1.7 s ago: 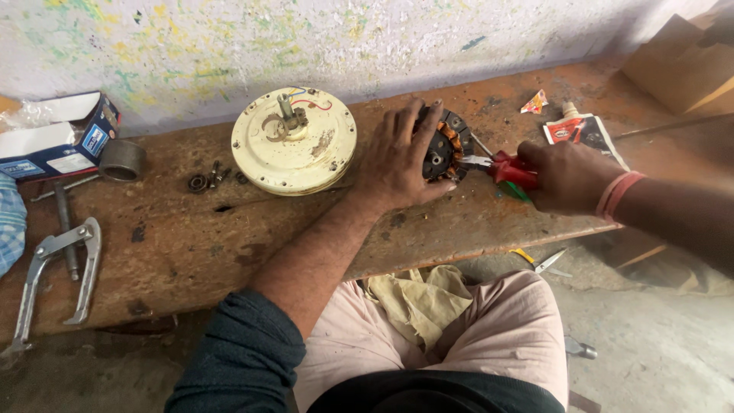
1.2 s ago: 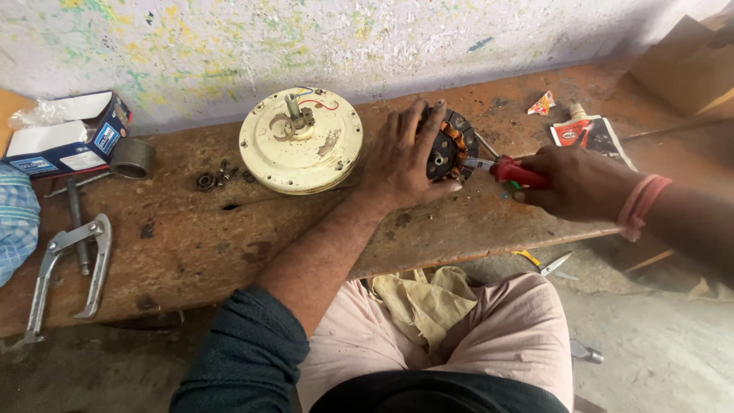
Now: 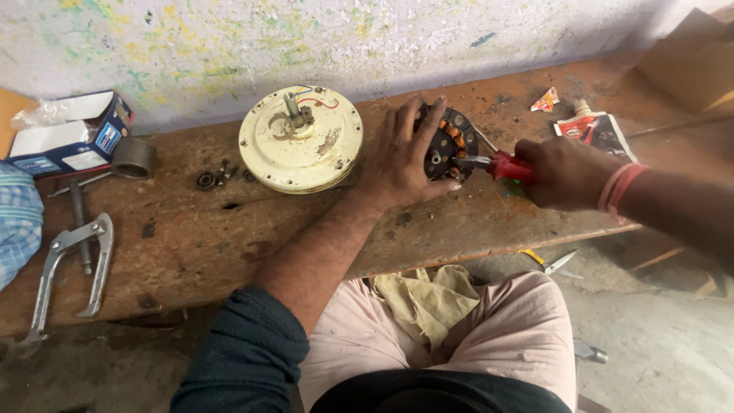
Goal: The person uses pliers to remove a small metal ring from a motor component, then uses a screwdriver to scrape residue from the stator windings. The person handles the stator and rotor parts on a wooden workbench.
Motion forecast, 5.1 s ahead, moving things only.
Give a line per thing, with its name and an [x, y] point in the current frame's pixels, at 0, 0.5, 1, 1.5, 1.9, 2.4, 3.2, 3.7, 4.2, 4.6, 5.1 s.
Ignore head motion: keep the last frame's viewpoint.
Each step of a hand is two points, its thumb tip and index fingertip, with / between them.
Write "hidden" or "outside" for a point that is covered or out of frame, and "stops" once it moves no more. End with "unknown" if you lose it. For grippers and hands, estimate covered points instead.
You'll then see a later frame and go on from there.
red-handled pliers: [508, 168] [550, 138] [567, 149] [578, 145] [578, 145] [578, 145] [578, 145] [578, 145] [578, 145] [569, 142] [567, 112]
green-handled screwdriver: [502, 157] [502, 157] [502, 157] [535, 141] [547, 166] [518, 156] [588, 137] [499, 143] [491, 143] stops
black stator with copper windings: [439, 149] [436, 151] [433, 152] [435, 150] [434, 151] [434, 152] [435, 153] [437, 148] [437, 140] [422, 141] [425, 135]
left hand: [454, 190]/[440, 102] [453, 189]/[436, 101] [446, 149]/[430, 101] [442, 142]/[430, 99] [441, 141]/[429, 100] [440, 143]/[429, 101] [457, 158]/[432, 103] [448, 138]/[432, 93] [440, 133]/[462, 92] [430, 146]/[422, 84] [431, 141]/[412, 77]
right hand: [507, 185]/[520, 170] [535, 156]/[553, 130] [556, 162]/[574, 137] [535, 155]/[548, 147] [564, 182]/[568, 165] [531, 162]/[514, 152] [575, 150]/[576, 119] [501, 157]/[492, 144] [496, 152]/[499, 144] [553, 150]/[568, 142] [569, 143]/[566, 132]

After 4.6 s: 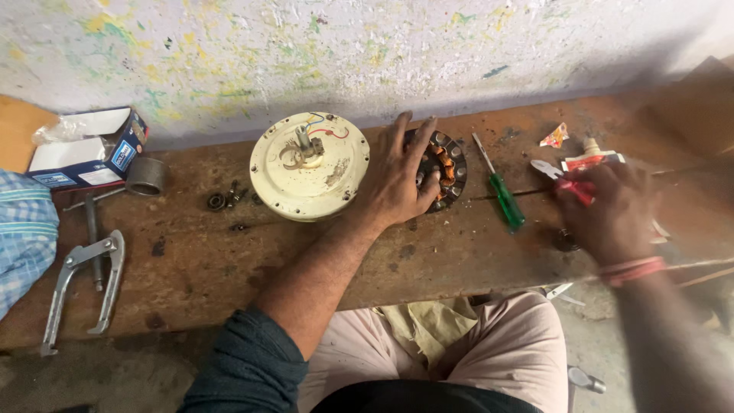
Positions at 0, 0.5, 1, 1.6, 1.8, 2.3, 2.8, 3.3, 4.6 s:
red-handled pliers: [576, 188] [575, 157] [509, 191] [506, 190] [505, 188] [504, 188] [510, 190] stops
right hand: [560, 188]/[575, 182] [576, 182]/[574, 170] [523, 215]/[529, 223] [515, 211]/[524, 217] [513, 211]/[531, 216] [516, 214]/[516, 202] [519, 217]/[532, 213] [519, 216]/[518, 202] [525, 207]/[543, 188]

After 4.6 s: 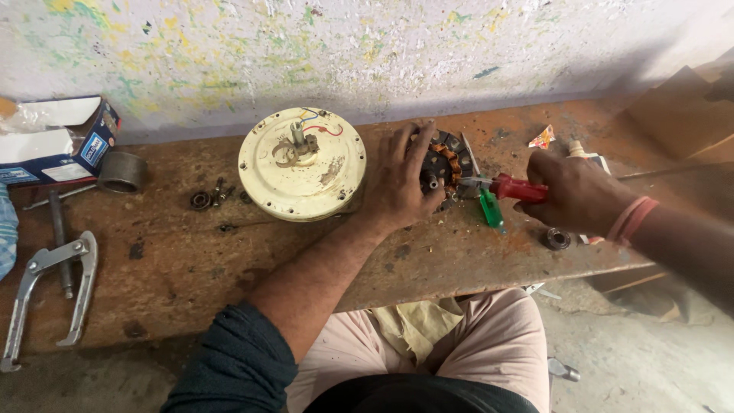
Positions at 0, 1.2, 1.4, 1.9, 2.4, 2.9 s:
right hand: [518, 208]/[536, 188] [515, 212]/[521, 201] [525, 211]/[523, 198] [513, 222]/[520, 208] [514, 213]/[501, 193] [498, 220]/[491, 196]

